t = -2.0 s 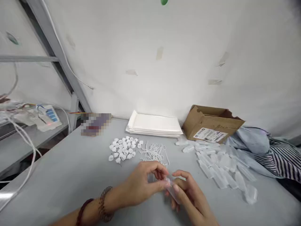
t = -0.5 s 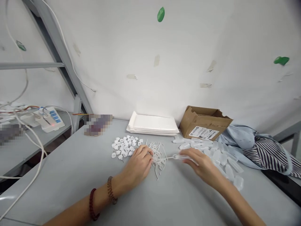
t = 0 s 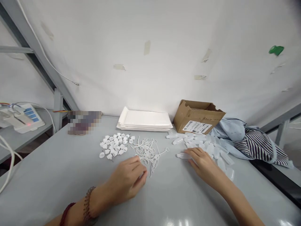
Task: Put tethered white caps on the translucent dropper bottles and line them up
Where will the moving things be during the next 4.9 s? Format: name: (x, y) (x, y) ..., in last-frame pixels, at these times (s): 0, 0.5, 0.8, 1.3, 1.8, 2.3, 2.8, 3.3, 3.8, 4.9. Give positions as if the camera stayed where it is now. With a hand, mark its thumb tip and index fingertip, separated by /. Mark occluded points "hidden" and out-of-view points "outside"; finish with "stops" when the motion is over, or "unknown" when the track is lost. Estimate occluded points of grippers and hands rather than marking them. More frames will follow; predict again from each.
translucent dropper bottle: (183, 156) (178, 157) (178, 158) (171, 159) (159, 163) (159, 169) (156, 170) (159, 172) (159, 176) (105, 186)
white plastic ring tether: (161, 153) (161, 153) (168, 150) (138, 152) (143, 168) (147, 173) (146, 179) (156, 174) (169, 167) (121, 175)
left hand: (146, 171)/(144, 180) (158, 151)/(158, 156) (166, 152)/(168, 153) (147, 146)/(144, 153) (150, 164)/(146, 170) (154, 166)/(150, 173) (155, 171)/(148, 180) (152, 164)/(150, 179) (160, 186)/(159, 162) (100, 191)/(112, 174)
right hand: (191, 157)/(182, 153) (181, 160)/(174, 153) (176, 158)/(171, 156) (168, 158)/(167, 156) (156, 167)/(158, 158) (158, 173)/(157, 161) (157, 173)/(153, 166) (156, 169)/(155, 166) (160, 167)/(152, 168) (133, 176)/(126, 180)

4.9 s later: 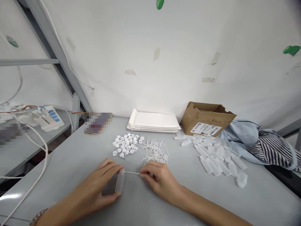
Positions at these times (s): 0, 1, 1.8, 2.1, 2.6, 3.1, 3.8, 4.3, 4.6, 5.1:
translucent dropper bottle: (120, 181) (104, 167) stops
translucent dropper bottle: (186, 143) (186, 143) (186, 143) (186, 143) (185, 143) (186, 145) (185, 165) (181, 167) (177, 167) (178, 169)
white plastic ring tether: (133, 173) (119, 161) stops
white plastic ring tether: hidden hidden hidden hidden hidden (161, 161) (162, 169) (166, 168) (167, 169) (168, 172)
left hand: (115, 186)/(125, 171) (103, 175)/(114, 158) (165, 164)/(159, 168) (161, 162)/(159, 170) (159, 160)/(158, 168) (160, 155)/(160, 166) (166, 165)/(164, 176) (167, 170)/(163, 180) (166, 170)/(162, 180) (168, 174)/(162, 184)
right hand: (144, 174)/(138, 178) (152, 173)/(147, 175) (199, 147)/(196, 148) (195, 149)/(188, 146) (198, 152)/(183, 143) (198, 151)/(183, 144) (181, 165)/(175, 154) (179, 171)/(175, 157) (179, 171)/(171, 163) (178, 174)/(172, 163)

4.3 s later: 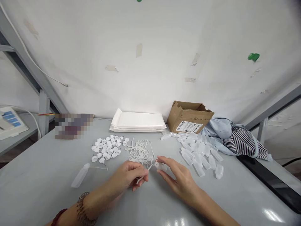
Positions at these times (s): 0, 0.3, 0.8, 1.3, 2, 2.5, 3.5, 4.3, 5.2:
translucent dropper bottle: (163, 167) (159, 168) (160, 169) (161, 170) (158, 180) (154, 183) (93, 176) (90, 177) (86, 180)
white plastic ring tether: (148, 170) (149, 171) (151, 174) (152, 176) (168, 171) (164, 170) (105, 169) (97, 162) (96, 166)
left hand: (149, 171)/(145, 183) (149, 172)/(144, 183) (150, 177)/(144, 188) (152, 180)/(147, 192) (154, 199)/(158, 165) (150, 191)/(157, 175) (92, 184)/(101, 163) (90, 185)/(99, 163) (84, 189)/(94, 170)
right hand: (162, 171)/(157, 157) (162, 171)/(153, 164) (161, 174)/(154, 164) (159, 175)/(155, 166) (160, 174)/(155, 168) (157, 176)/(153, 171) (116, 168)/(105, 175) (104, 170)/(89, 163) (105, 167)/(94, 171)

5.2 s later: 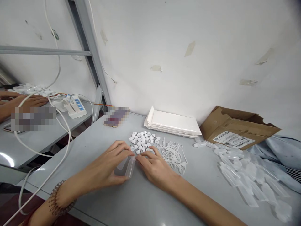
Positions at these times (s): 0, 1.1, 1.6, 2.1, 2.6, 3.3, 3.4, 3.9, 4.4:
translucent dropper bottle: (229, 176) (229, 176) (229, 176) (229, 176) (229, 176) (230, 176) (229, 177) (223, 173) (199, 178)
white plastic ring tether: hidden hidden hidden hidden hidden (177, 143) (176, 141) (172, 138) (188, 164)
left hand: (126, 173)/(135, 160) (122, 168)/(134, 157) (122, 175)/(133, 159) (160, 165)/(165, 163) (185, 164)/(184, 166) (179, 143)/(174, 142) (178, 141)/(173, 141) (174, 137)/(171, 139) (188, 165)/(191, 167)
right hand: (144, 160)/(135, 160) (143, 159)/(137, 158) (141, 159)/(137, 159) (185, 145)/(179, 144) (230, 153)/(219, 150) (231, 167)/(240, 179) (230, 168)/(237, 179) (230, 175)/(234, 184) (200, 178)/(201, 180)

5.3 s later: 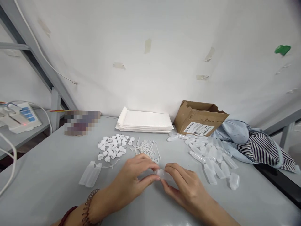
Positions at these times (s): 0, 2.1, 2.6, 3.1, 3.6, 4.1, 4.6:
translucent dropper bottle: (165, 175) hidden hidden (159, 169) (150, 179) (149, 184) (146, 187)
white plastic ring tether: (156, 172) hidden hidden (159, 175) (162, 166) (162, 173) (162, 176)
smartphone: (82, 123) (68, 102) (67, 100) (68, 103) stops
left hand: (159, 176)/(161, 172) (83, 105)/(56, 100) (72, 101)/(63, 99) (99, 114)/(87, 100) (150, 199)/(156, 167) (144, 189)/(155, 171) (141, 193)/(153, 178)

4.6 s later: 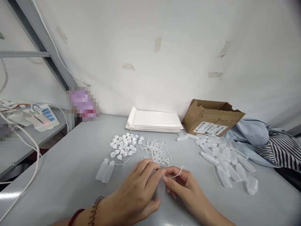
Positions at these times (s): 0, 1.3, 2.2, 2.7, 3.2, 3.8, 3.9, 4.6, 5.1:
translucent dropper bottle: (159, 186) (113, 176) (113, 176) (112, 176) (113, 174) (115, 171) stops
translucent dropper bottle: (182, 137) (182, 137) (182, 137) (182, 137) (182, 137) (182, 137) (182, 137) (183, 140) (180, 153)
white plastic ring tether: (175, 176) (122, 166) (122, 166) (125, 166) hidden hidden hidden hidden hidden
left hand: (154, 191)/(166, 178) (108, 183)/(121, 164) (108, 185)/(120, 166) (107, 188)/(119, 163) (147, 158)/(149, 159) (153, 163)/(159, 164) (153, 162)/(157, 166) (151, 149)/(150, 148) (151, 153)/(152, 153)
right hand: (162, 176)/(157, 179) (132, 165)/(129, 170) (131, 164)/(130, 168) (136, 171)/(133, 169) (194, 150)/(190, 147) (196, 150)/(183, 143) (192, 148)/(180, 140) (193, 146)/(182, 139) (183, 155)/(177, 150)

